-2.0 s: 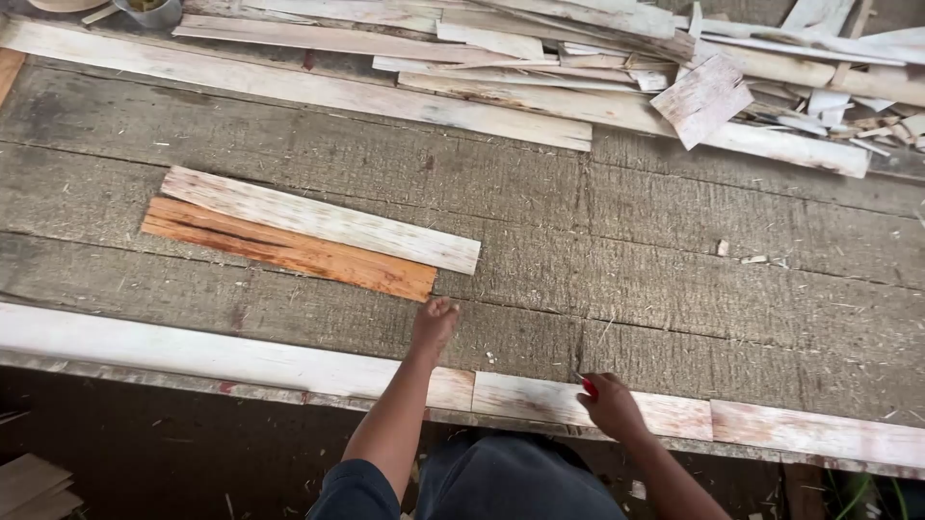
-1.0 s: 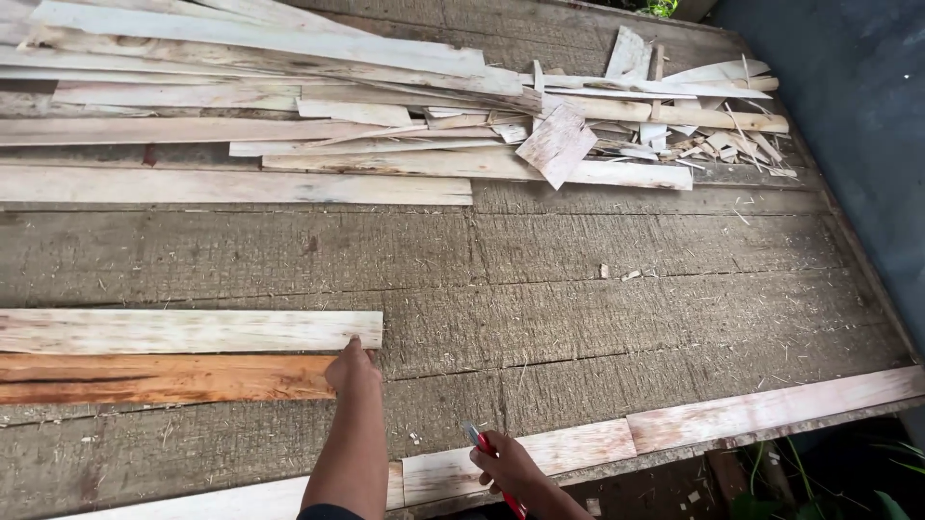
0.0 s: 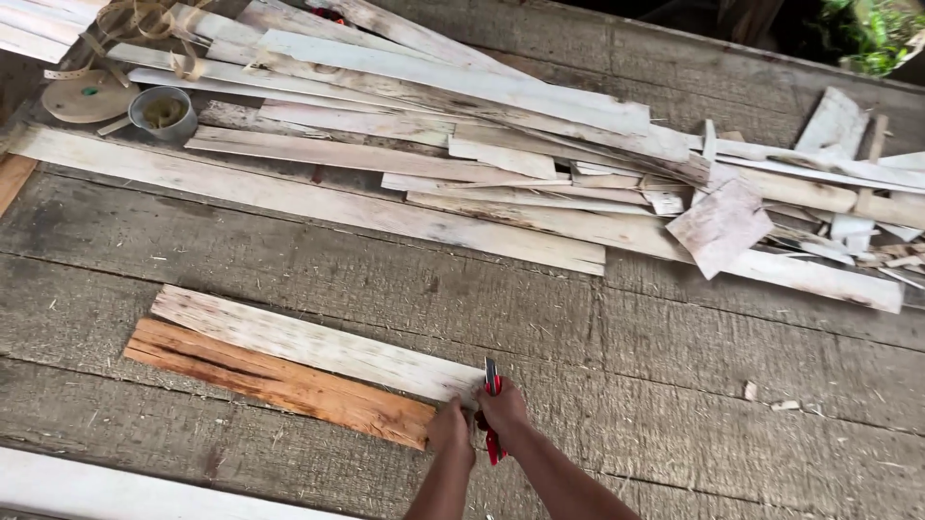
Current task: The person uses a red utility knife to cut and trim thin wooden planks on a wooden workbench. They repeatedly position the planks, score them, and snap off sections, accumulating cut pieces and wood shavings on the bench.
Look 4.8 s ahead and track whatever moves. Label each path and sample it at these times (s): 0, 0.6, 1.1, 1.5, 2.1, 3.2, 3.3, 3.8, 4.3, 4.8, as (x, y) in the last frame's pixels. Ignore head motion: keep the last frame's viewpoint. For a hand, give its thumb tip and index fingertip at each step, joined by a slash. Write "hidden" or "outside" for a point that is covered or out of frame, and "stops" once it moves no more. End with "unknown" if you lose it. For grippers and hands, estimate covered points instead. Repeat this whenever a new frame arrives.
red utility knife: (493, 410) (486, 401) (476, 377) (488, 396) (567, 472) outside outside outside outside outside
short pale speckled plank: (318, 345) (319, 341) (319, 341) (319, 341) (391, 391) (766, 421) (799, 433) (924, 481) outside (915, 486)
left hand: (461, 402)/(466, 410) (458, 396)/(467, 405) (465, 390)/(474, 393) (463, 390)/(469, 407) (485, 425)/(482, 433) outside outside outside outside outside
right hand: (475, 391)/(481, 392) (469, 382)/(480, 384) (478, 383)/(475, 366) (479, 396)/(486, 364) (547, 453)/(555, 448) outside outside outside outside outside

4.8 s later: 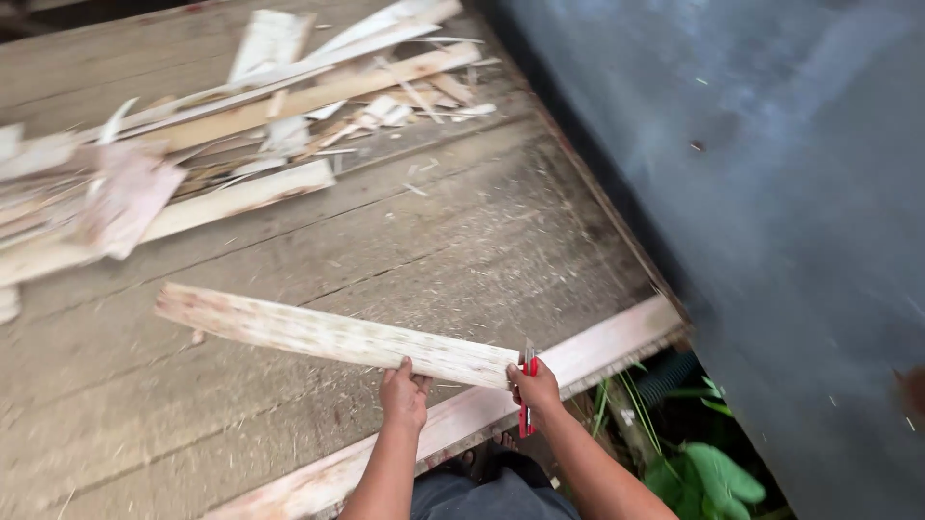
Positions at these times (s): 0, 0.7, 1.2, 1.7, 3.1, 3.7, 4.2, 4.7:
red utility knife: (528, 390) (525, 347) (505, 360) (396, 418) (297, 205) (385, 292) (381, 329) (384, 321)
short pale speckled plank: (338, 337) (356, 388) stops
long pale plank with a brown-stained edge: (75, 251) (75, 251) (75, 251) (75, 251) outside outside outside outside
left hand: (407, 356)/(404, 351) (408, 390)/(393, 395) (386, 400)/(381, 398) (207, 515)/(221, 505) (174, 264)/(187, 264) (155, 341)/(169, 345) (209, 388)/(208, 387) (150, 366)/(185, 364)
right hand: (511, 367)/(517, 365) (507, 337)/(507, 333) (486, 346)/(484, 341) (377, 402)/(380, 399) (295, 182)/(290, 189) (374, 275)/(380, 278) (373, 306)/(377, 312) (384, 297)/(384, 303)

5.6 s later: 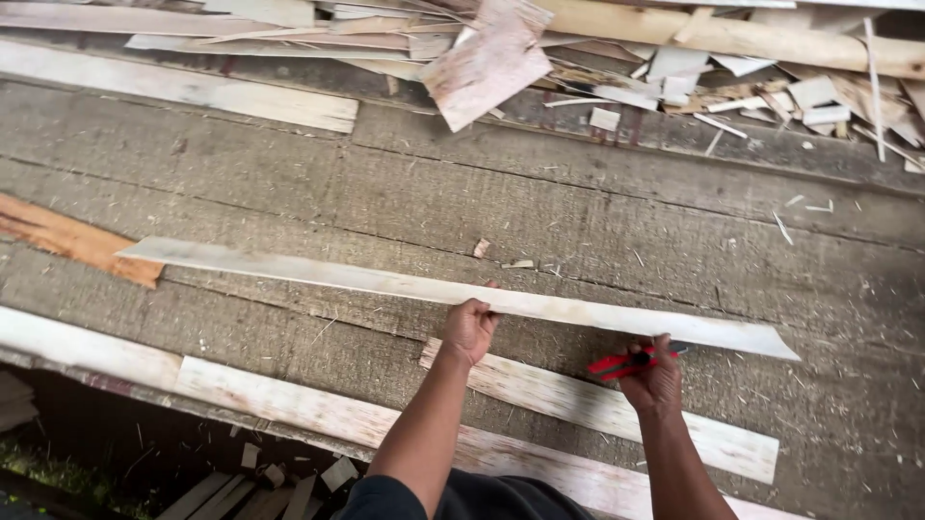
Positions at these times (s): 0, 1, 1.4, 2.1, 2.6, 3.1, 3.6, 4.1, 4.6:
red utility knife: (636, 360) (638, 376) (641, 381) (614, 374) (615, 365) (648, 353) (648, 357) (653, 348) (706, 296)
long pale plank with a brown-stained edge: (462, 295) (474, 310) (474, 308) (452, 300) (457, 290) (520, 277) (531, 278) (538, 274) (555, 227)
left hand: (488, 305)/(491, 293) (477, 315)/(479, 326) (468, 316)/(471, 322) (462, 317)/(462, 317) (471, 314)/(470, 310) (506, 297)/(508, 293) (487, 290)/(489, 291) (477, 276)/(480, 276) (462, 232)/(453, 228)
right hand: (668, 333)/(654, 337) (649, 350)/(649, 358) (644, 354)/(648, 357) (613, 342)/(610, 350) (619, 337)/(622, 345) (659, 328)/(662, 335) (660, 332)/(662, 340) (667, 324)/(665, 328) (727, 272)/(726, 274)

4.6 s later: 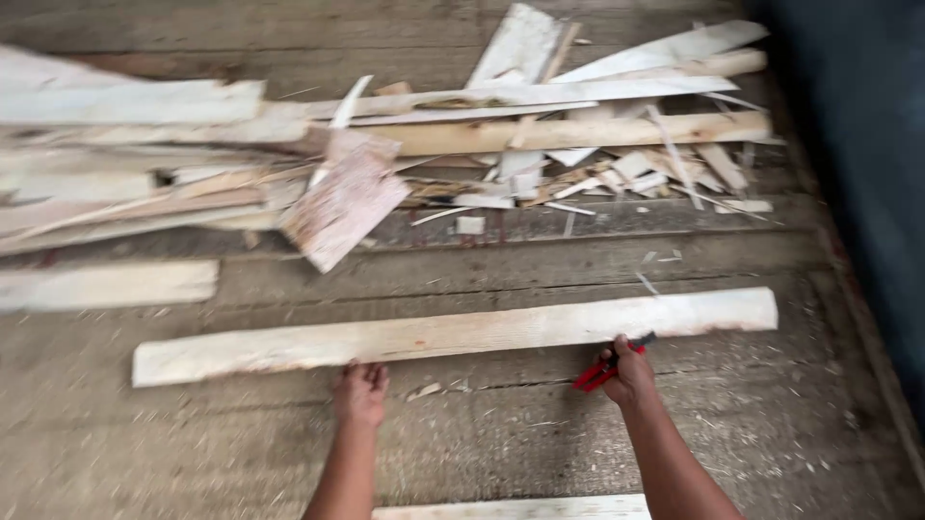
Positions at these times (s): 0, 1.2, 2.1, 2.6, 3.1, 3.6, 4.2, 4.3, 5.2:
red utility knife: (611, 363) (641, 298) (629, 289) (626, 274) (630, 295) (505, 322) (364, 275) (362, 250) (376, 251)
long pale plank with a brown-stained edge: (455, 335) (527, 267) (564, 258) (511, 264) (551, 263) stops
pinkish rectangular veneer piece: (345, 207) (345, 207) (345, 207) (345, 207) (345, 207) (345, 207) (371, 183) (372, 169) (393, 112)
left hand: (365, 362)/(355, 360) (475, 278)/(476, 279) (465, 268)/(471, 280) (463, 287)/(450, 258) (444, 309)/(436, 283) (364, 378)/(343, 350) (303, 321)/(286, 288) (302, 312)/(287, 279) (331, 286)/(320, 255)
right hand: (620, 334)/(620, 337) (642, 270)/(648, 271) (608, 276)/(634, 259) (613, 267)/(637, 250) (614, 283)/(634, 264) (491, 298)/(491, 293) (353, 246)/(359, 247) (344, 226)/(358, 222) (360, 252)/(359, 244)

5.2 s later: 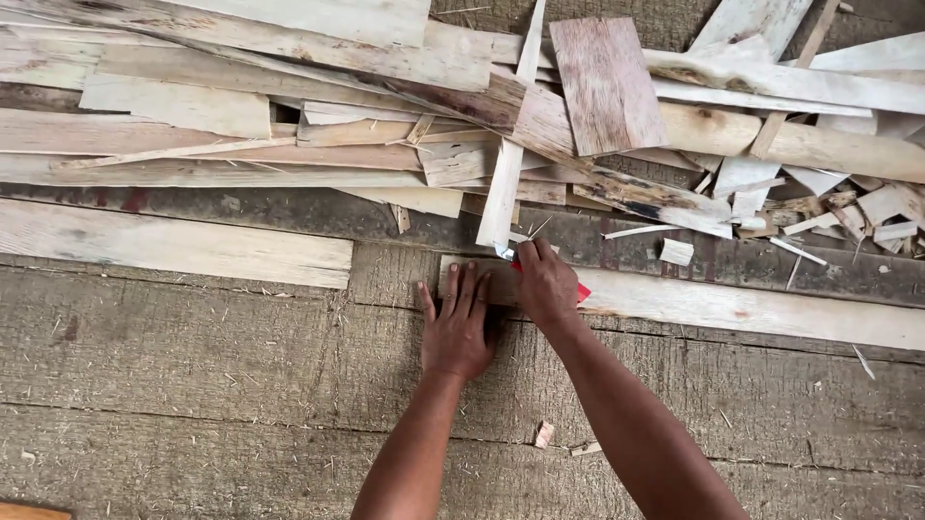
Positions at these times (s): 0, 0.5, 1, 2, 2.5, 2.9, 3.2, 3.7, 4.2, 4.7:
red utility knife: (546, 274) (537, 274) (581, 255) (532, 319) (526, 318) (527, 317) (525, 317) (522, 342) (534, 344) (526, 318)
left hand: (501, 322)/(487, 275) (502, 318)/(490, 271) (499, 315)/(491, 271) (507, 316)/(497, 272) (503, 321)/(497, 274) (505, 329)/(502, 270) (504, 330)/(509, 272) stops
right hand: (523, 270)/(524, 260) (515, 266)/(515, 255) (576, 250)/(579, 245) (524, 296)/(530, 305) (518, 292)/(529, 305) (518, 286)/(528, 296) (516, 287)/(523, 297) (512, 319)/(517, 328) (518, 321)/(526, 331) (518, 292)/(526, 304)

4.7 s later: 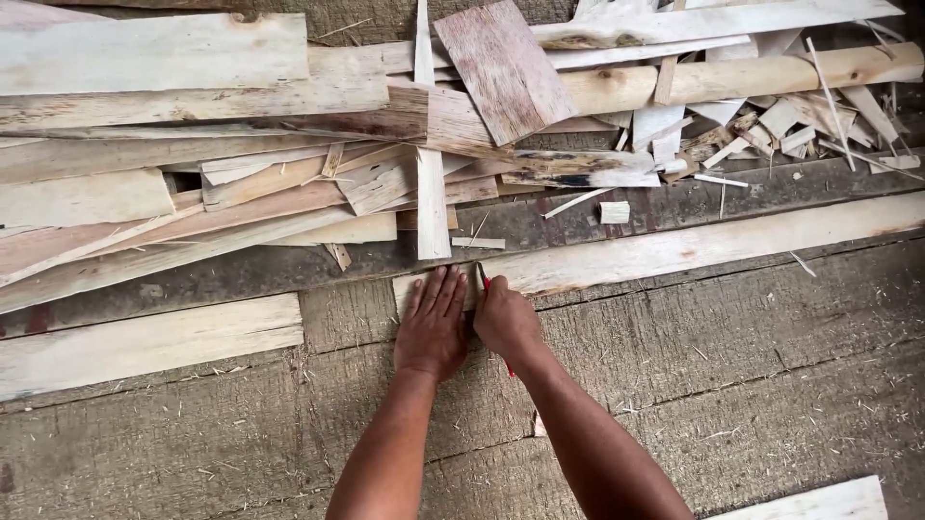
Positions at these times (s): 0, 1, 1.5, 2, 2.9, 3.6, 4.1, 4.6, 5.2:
red utility knife: (494, 318) (507, 375) (498, 326) (497, 315) (514, 382) (498, 319) (503, 347) (512, 371) (495, 320)
right hand: (479, 295)/(490, 303) (486, 352)/(494, 356) (483, 301)/(493, 310) (473, 295)/(488, 299) (492, 357)/(496, 363) (477, 293)/(490, 297) (481, 323)/(494, 327) (491, 344)/(495, 353) (480, 295)/(490, 300)

